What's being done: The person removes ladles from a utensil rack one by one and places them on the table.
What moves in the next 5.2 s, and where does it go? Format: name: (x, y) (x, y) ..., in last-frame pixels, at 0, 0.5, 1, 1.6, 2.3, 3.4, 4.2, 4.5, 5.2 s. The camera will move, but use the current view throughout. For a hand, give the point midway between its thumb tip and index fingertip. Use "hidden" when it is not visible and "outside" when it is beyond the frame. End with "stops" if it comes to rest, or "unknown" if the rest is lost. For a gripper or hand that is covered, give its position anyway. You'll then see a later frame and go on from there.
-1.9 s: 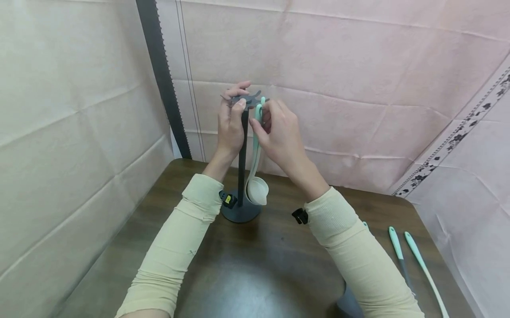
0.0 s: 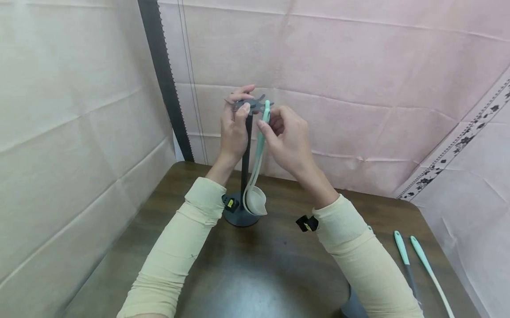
white ladle with mint handle: (257, 168) (260, 168) (261, 168) (258, 178) (264, 181) (282, 184) (297, 185) (303, 188) (312, 192)
right hand: (260, 120) (264, 122) (263, 125) (262, 137) (267, 138) (288, 139) (302, 142) (306, 144) (318, 149)

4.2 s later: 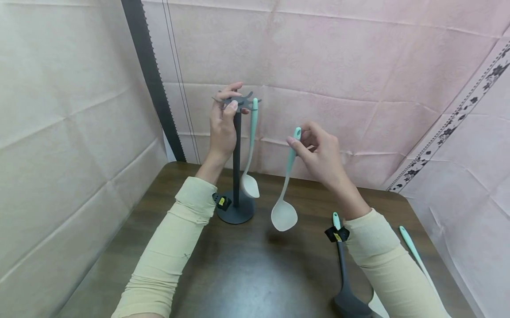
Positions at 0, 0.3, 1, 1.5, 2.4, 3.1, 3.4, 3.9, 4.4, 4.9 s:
white ladle with mint handle: (287, 181) (292, 184) (302, 187) (306, 189) (314, 214) (313, 235) (313, 242) (315, 249) (315, 253) (314, 256)
right hand: (290, 138) (295, 140) (307, 145) (313, 145) (319, 163) (315, 185) (314, 193) (314, 200) (314, 206) (312, 209)

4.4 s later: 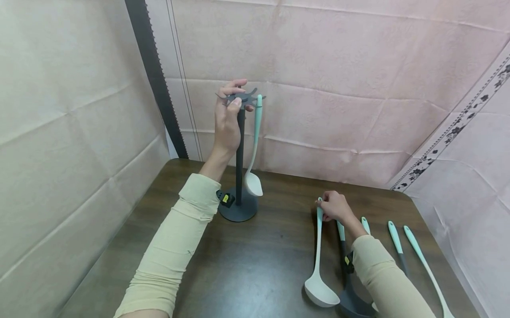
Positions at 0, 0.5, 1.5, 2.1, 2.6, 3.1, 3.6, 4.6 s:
right hand: (317, 205) (316, 208) (314, 211) (313, 212) (313, 213) (315, 211) (319, 195) (321, 172)

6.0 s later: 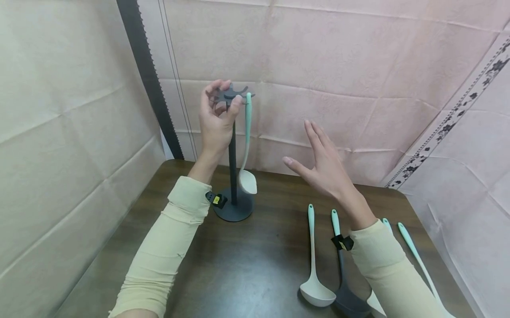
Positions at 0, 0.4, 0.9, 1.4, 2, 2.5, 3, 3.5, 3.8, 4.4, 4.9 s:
white ladle with mint handle: (247, 146) (245, 152) (243, 152) (244, 153) (242, 153) (242, 152) (245, 154) (244, 153) (244, 155) (245, 157) (250, 162)
right hand: (295, 140) (284, 128) (264, 115) (253, 102) (239, 108) (239, 104) (239, 107) stops

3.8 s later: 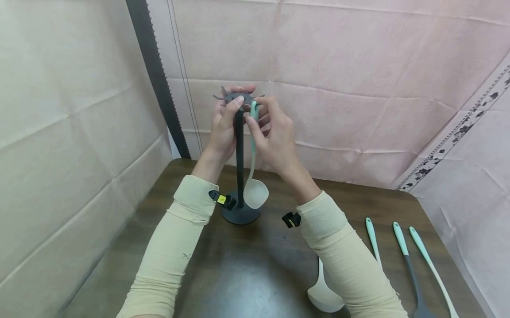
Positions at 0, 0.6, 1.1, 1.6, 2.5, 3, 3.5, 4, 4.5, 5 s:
white ladle with mint handle: (253, 156) (254, 158) (259, 164) (260, 163) (262, 163) (273, 164) (280, 166) (286, 171) (288, 179) (288, 190)
right hand: (248, 109) (248, 111) (249, 111) (249, 110) (255, 107) (269, 106) (283, 107) (289, 112) (293, 120) (292, 132)

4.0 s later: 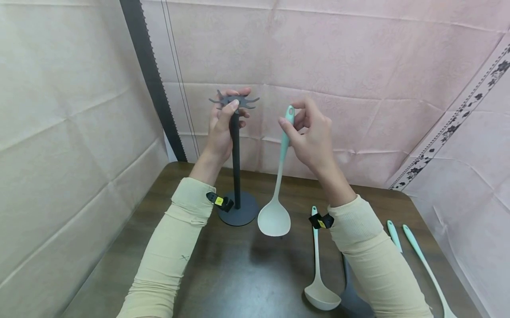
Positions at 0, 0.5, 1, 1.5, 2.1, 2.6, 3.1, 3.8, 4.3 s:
white ladle with mint handle: (280, 171) (283, 179) (283, 190) (286, 201) (286, 213) (286, 224) (285, 231) (287, 234) (287, 238)
right hand: (283, 114) (287, 122) (286, 134) (287, 146) (288, 159) (287, 170) (285, 177) (286, 181) (286, 185)

